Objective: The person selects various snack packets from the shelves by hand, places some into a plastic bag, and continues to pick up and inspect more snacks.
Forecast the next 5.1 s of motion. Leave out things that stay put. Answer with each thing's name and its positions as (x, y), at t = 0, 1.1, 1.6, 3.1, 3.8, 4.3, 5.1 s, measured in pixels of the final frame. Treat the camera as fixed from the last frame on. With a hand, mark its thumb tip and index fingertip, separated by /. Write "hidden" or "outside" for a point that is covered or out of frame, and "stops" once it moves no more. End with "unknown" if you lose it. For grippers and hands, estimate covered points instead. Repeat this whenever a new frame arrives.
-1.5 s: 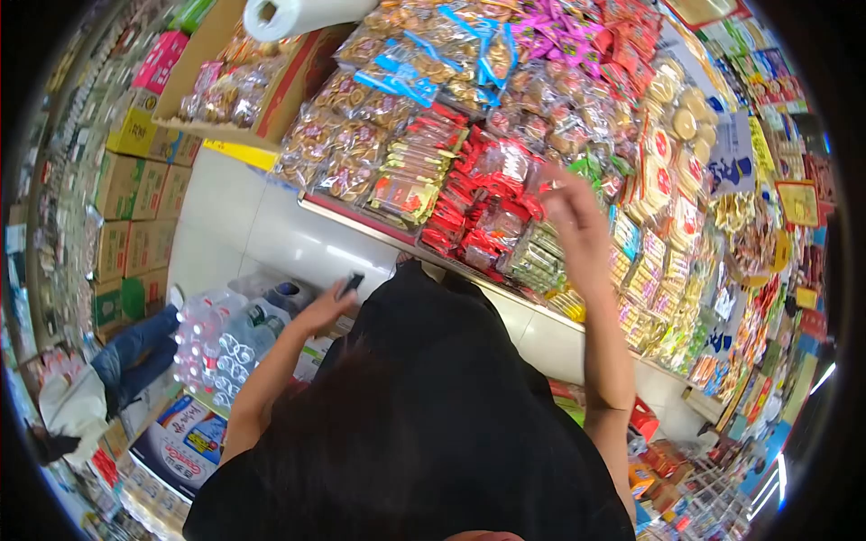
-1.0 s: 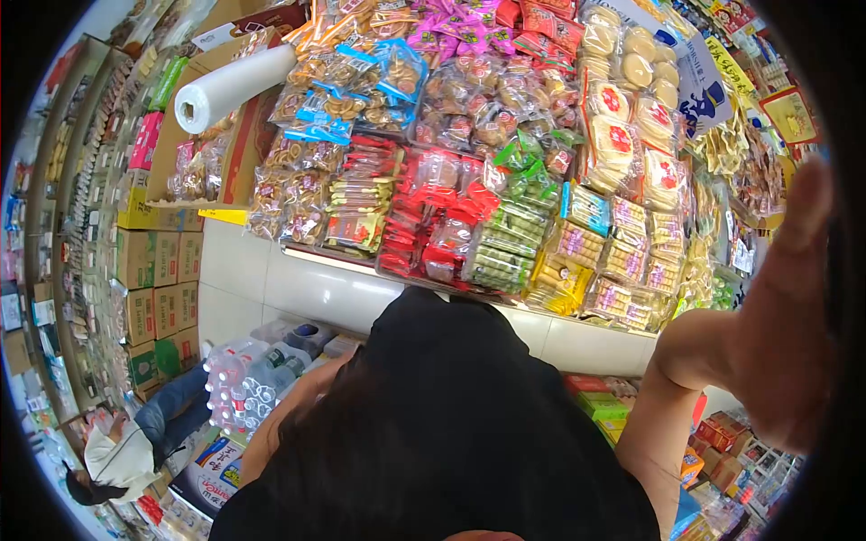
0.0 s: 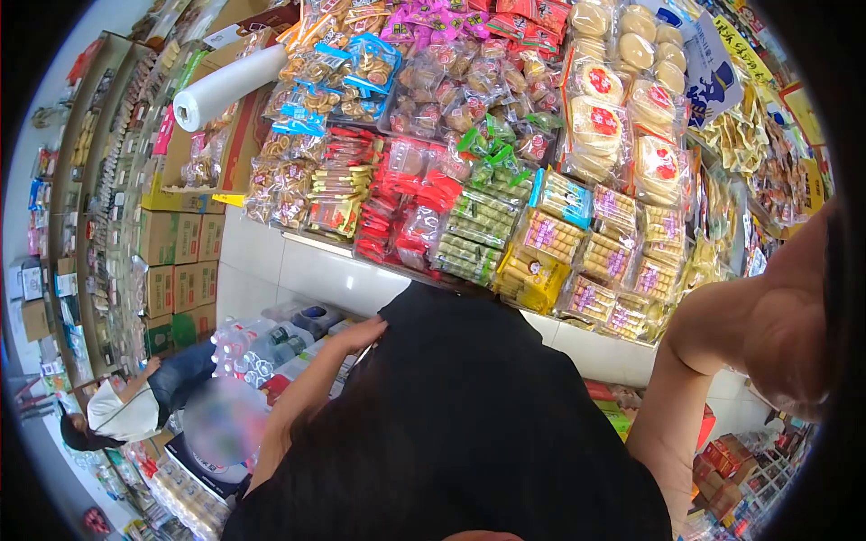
red-edged clear snack packet: hidden hidden hidden hidden (365, 175) (359, 186) (338, 189)
left hand: (387, 320)/(392, 316) (366, 321)/(363, 329) (338, 296)/(336, 292) (265, 287)/(268, 284) (275, 278)/(278, 270) (261, 260)/(264, 252) (276, 234)/(281, 221)

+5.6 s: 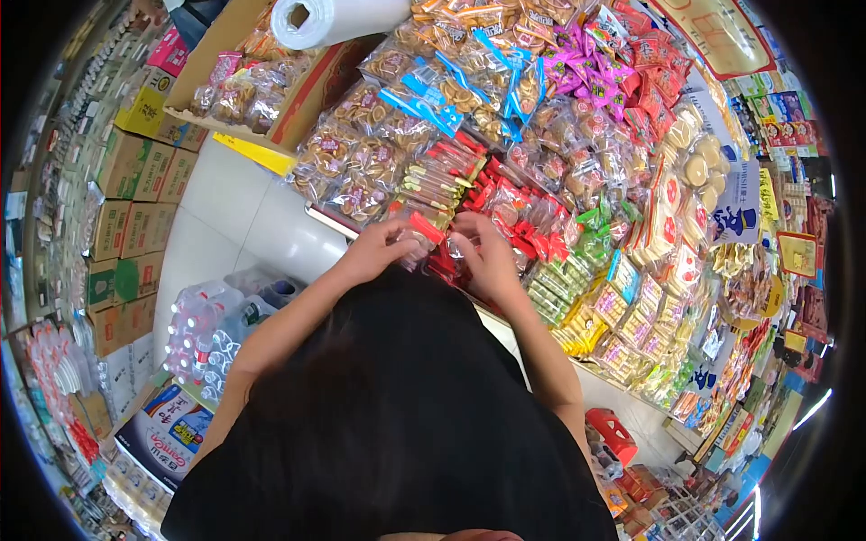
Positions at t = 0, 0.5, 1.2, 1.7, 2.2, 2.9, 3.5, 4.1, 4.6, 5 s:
red-edged clear snack packet: (422, 239) (426, 185) (474, 229) (463, 235) (503, 202) (506, 204) (510, 197) (523, 200) stops
left hand: (415, 246)/(419, 235) (425, 192)/(420, 169) (454, 213)/(462, 198) (461, 239)/(464, 229) (492, 202)/(483, 166) (494, 213)/(496, 177) (495, 211)/(503, 168) (480, 223)/(471, 207) (505, 201)/(491, 190) (497, 219)/(485, 201)
right hand: (454, 242)/(461, 220) (480, 245)/(467, 225) (488, 233)/(483, 230) (504, 243)/(511, 234) (541, 251)/(569, 216) (559, 244)/(569, 216) (509, 229)/(514, 197) (521, 247)/(535, 226) (542, 234)/(551, 214) (575, 252)/(597, 237)

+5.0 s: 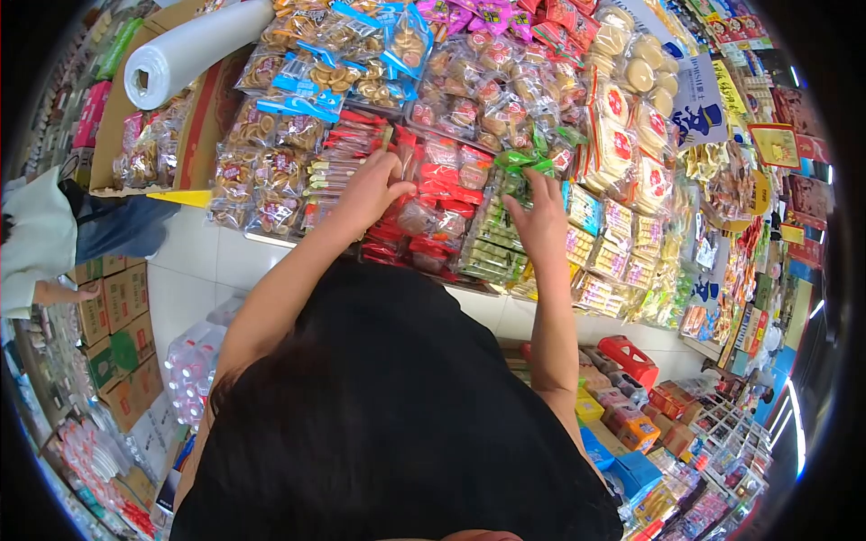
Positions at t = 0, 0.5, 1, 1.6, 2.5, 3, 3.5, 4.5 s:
left hand: (411, 189)/(392, 174) (411, 196)/(398, 177) (401, 217)/(392, 210) (350, 247)/(344, 244) (421, 273)/(426, 265) (432, 273)/(449, 265) (432, 269)/(439, 262) (422, 279)/(424, 273)
right hand: (510, 199)/(531, 175) (517, 192)/(530, 167) (496, 194)/(496, 174) (446, 290)/(444, 275) (427, 296)/(421, 281) (449, 321)/(447, 315) (439, 326)/(441, 321) (409, 349)/(410, 347)

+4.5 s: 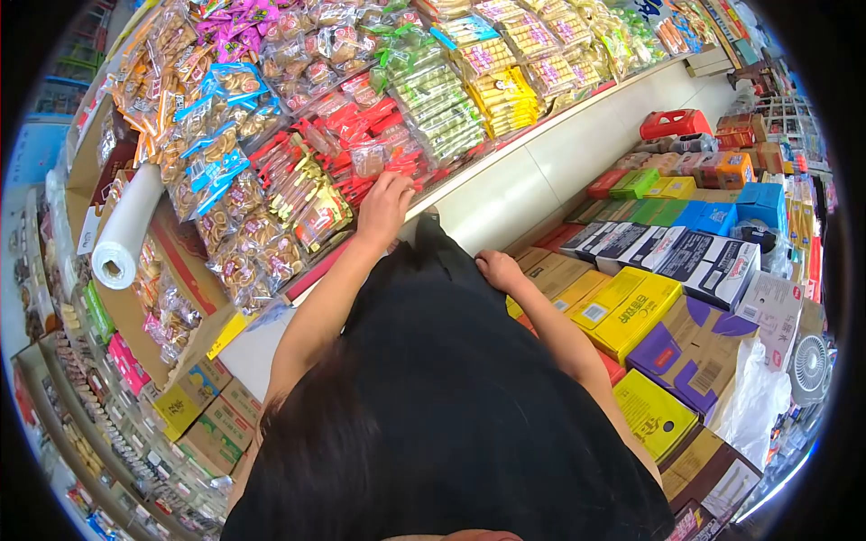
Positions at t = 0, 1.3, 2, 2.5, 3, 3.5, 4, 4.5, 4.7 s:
yellow snack packet with red picture: hidden hidden hidden hidden hidden (597, 117) (554, 126) (546, 146) (568, 137)
left hand: (412, 192)/(409, 186) (414, 194)/(405, 188) (438, 191)/(424, 172) (457, 182)/(452, 166) (458, 159)/(462, 148) (493, 136)/(498, 129) (551, 129)/(551, 139) (539, 151)/(535, 156) (534, 158)/(530, 159)

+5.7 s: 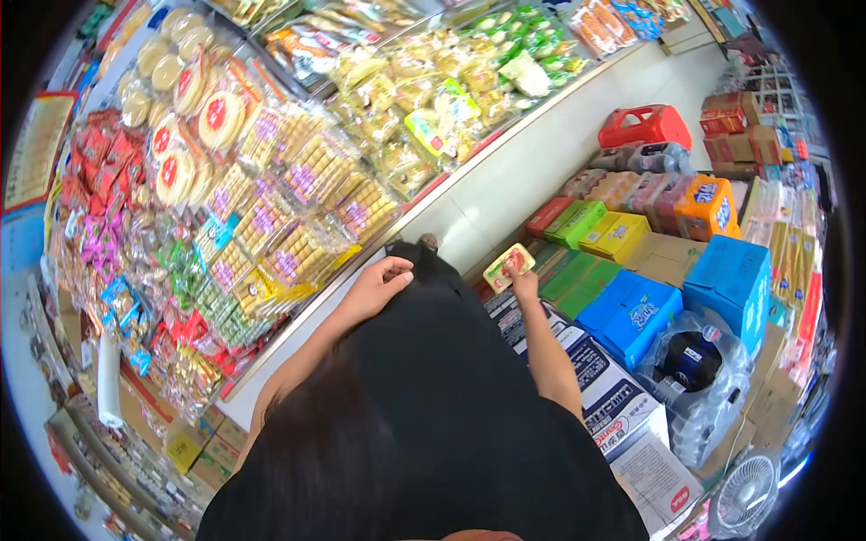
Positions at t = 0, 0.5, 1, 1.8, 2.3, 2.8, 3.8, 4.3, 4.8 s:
yellow snack packet with red picture: (509, 268) (535, 239) (595, 182) (641, 90) (661, 79) (668, 40) outside outside outside
left hand: (411, 277)/(411, 269) (453, 244)/(455, 236) (572, 169)/(568, 164) (642, 89)/(631, 85) (674, 68)/(668, 73) (684, 35)/(680, 36) outside outside outside
right hand: (508, 262)/(508, 268) (539, 234)/(537, 237) (601, 175)/(600, 180) (654, 82)/(647, 85) (673, 71)/(666, 73) (687, 44)/(683, 47) outside outside (694, 62)/(693, 64)

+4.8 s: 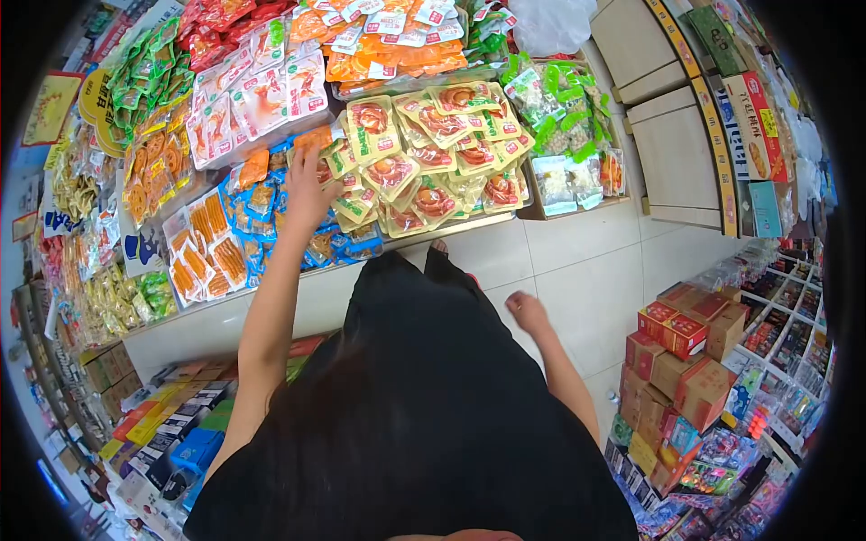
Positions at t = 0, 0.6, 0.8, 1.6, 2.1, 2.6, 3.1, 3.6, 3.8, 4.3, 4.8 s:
orange and white snack packet: (317, 143) (315, 143) (322, 140) (281, 131) (291, 81) outside outside hidden hidden hidden hidden
orange and white snack packet: (253, 168) (253, 168) (253, 168) (253, 168) (253, 168) (253, 168) (253, 168) (253, 168) (253, 168) (248, 166) (259, 95)
left hand: (340, 188)/(317, 146) (315, 164)/(295, 147) (318, 164)/(305, 149) (253, 132)/(253, 135) (260, 91)/(263, 90) outside (355, 28)/(348, 10) (225, 183)/(222, 173) (234, 190)/(237, 172) (233, 180)/(234, 168) (256, 123)/(255, 117)
right hand: (508, 301)/(512, 300) (536, 279)/(535, 281) (530, 275)/(529, 276) (526, 287)/(524, 290) (525, 282)/(522, 284) (522, 294)/(519, 295) (519, 305)/(516, 307) (516, 269)/(516, 272) (514, 259)/(514, 261) (517, 298)/(515, 300) (507, 275)/(506, 276)

